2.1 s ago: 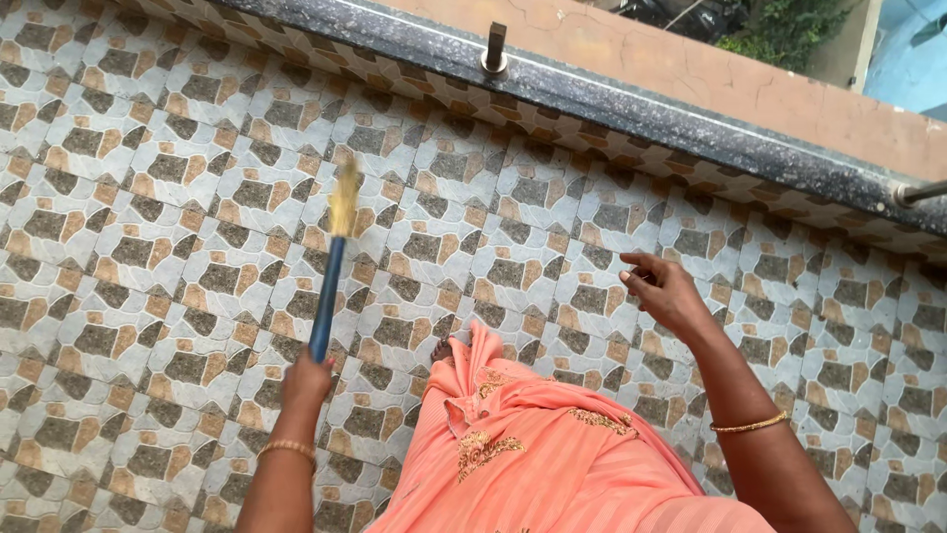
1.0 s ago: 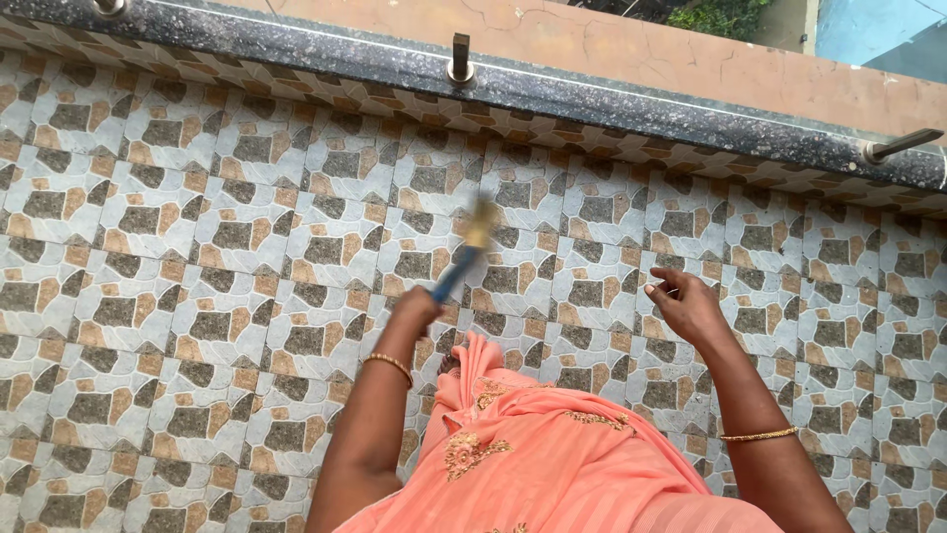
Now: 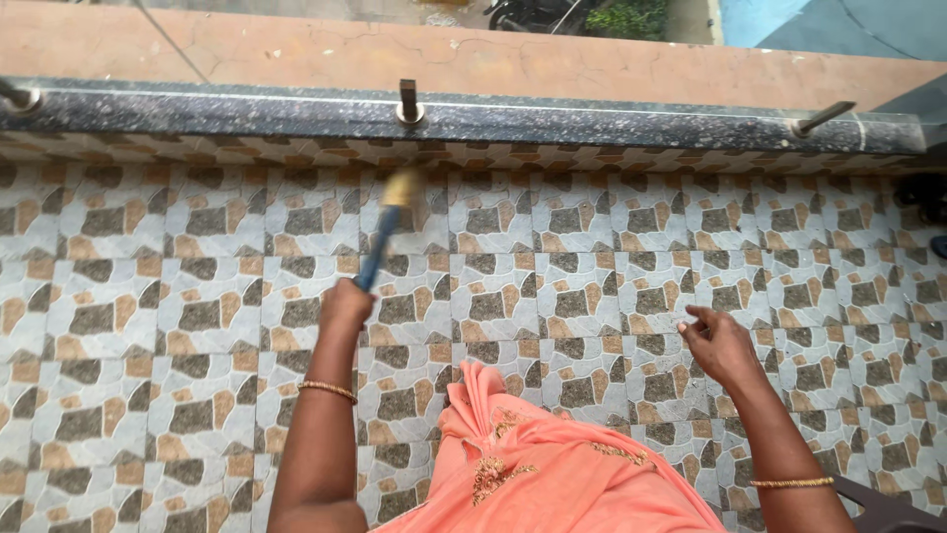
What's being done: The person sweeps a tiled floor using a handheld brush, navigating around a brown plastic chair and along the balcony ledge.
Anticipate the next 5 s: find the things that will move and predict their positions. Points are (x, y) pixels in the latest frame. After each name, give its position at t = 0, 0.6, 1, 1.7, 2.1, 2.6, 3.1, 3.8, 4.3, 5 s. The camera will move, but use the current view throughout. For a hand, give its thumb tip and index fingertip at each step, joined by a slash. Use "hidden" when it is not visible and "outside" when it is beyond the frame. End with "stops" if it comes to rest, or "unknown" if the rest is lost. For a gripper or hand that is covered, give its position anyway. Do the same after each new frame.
straw broom with blue handle: (385, 231) (531, 229) (550, 237) (568, 228) (551, 240) (541, 226) (550, 243) (582, 258) (656, 243) (627, 258)
left hand: (375, 294)/(364, 295) (496, 282)/(488, 288) (499, 283)/(512, 299) (481, 249)/(473, 248) (513, 235)/(499, 233) (509, 239)/(497, 239) (541, 238)/(527, 242) (559, 244)/(548, 243) (564, 244)/(551, 245) (548, 253)/(536, 253)
right hand: (683, 328)/(691, 312) (651, 343)/(654, 329) (516, 284)/(507, 290) (537, 299)/(546, 293) (559, 277)/(556, 280) (560, 256)/(561, 259) (583, 298)/(577, 287) (626, 319)/(621, 304) (656, 312)/(656, 301) (638, 345)/(646, 320)

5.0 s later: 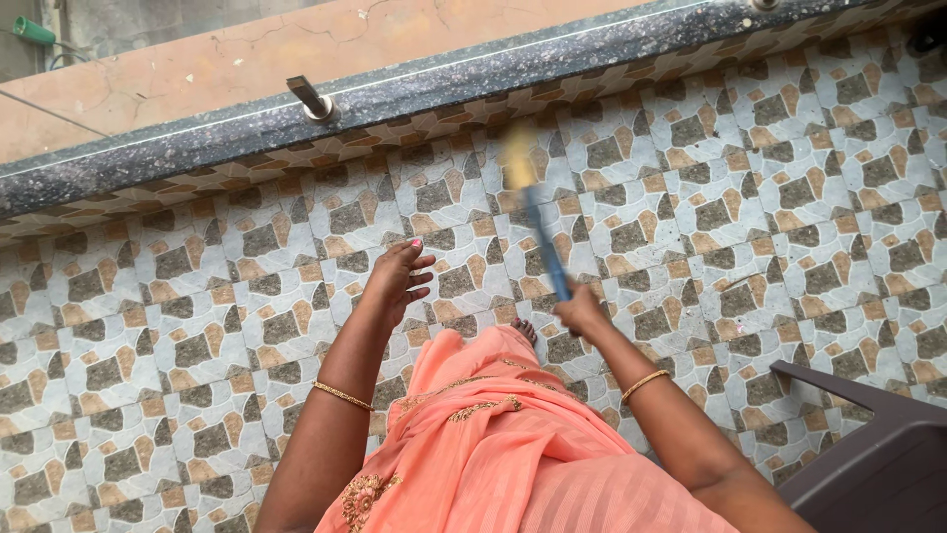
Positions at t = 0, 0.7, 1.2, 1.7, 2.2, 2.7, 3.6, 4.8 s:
straw broom with blue handle: (536, 216) (548, 215) (536, 247) (452, 224) (495, 175) (570, 170) (463, 236) (541, 285)
left hand: (418, 243)/(419, 241) (418, 249)/(419, 249) (394, 252)/(398, 252) (365, 261)/(368, 261) (376, 255)/(380, 258) (394, 244)/(397, 248) (393, 220)/(387, 207) (363, 309)/(369, 294)
right hand: (560, 307)/(571, 277) (572, 316)/(582, 283) (561, 296)/(562, 295) (489, 258)/(492, 258) (507, 252)/(508, 241) (549, 245)/(551, 239) (515, 306)/(518, 280) (545, 366)/(556, 345)

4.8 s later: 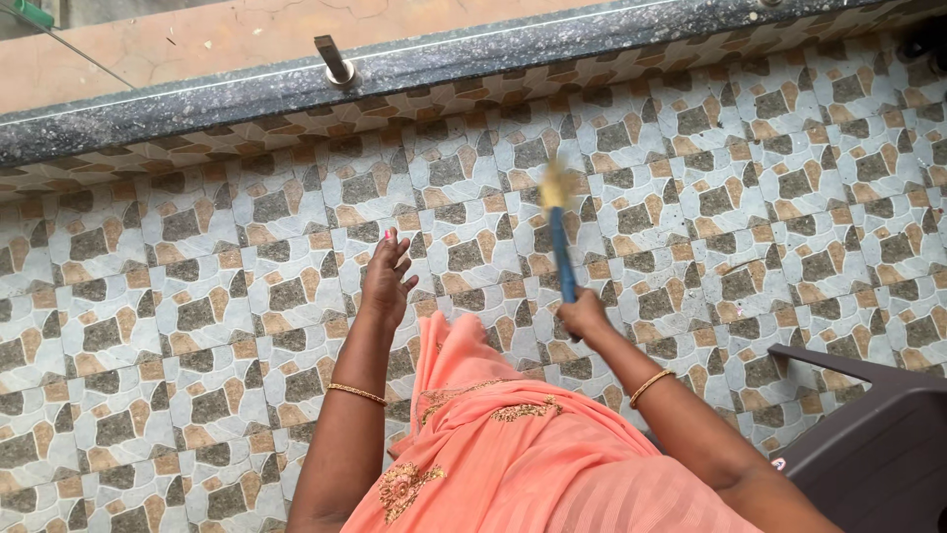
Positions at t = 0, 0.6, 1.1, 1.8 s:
straw broom with blue handle: (558, 234) (616, 276) (571, 326) (595, 337)
left hand: (391, 238)/(393, 231) (481, 248)/(478, 245) (515, 258)/(508, 252) (525, 269)/(514, 260)
right hand: (561, 311)/(570, 294) (622, 344)/(626, 334) (628, 385)/(625, 369) (656, 390)/(654, 384)

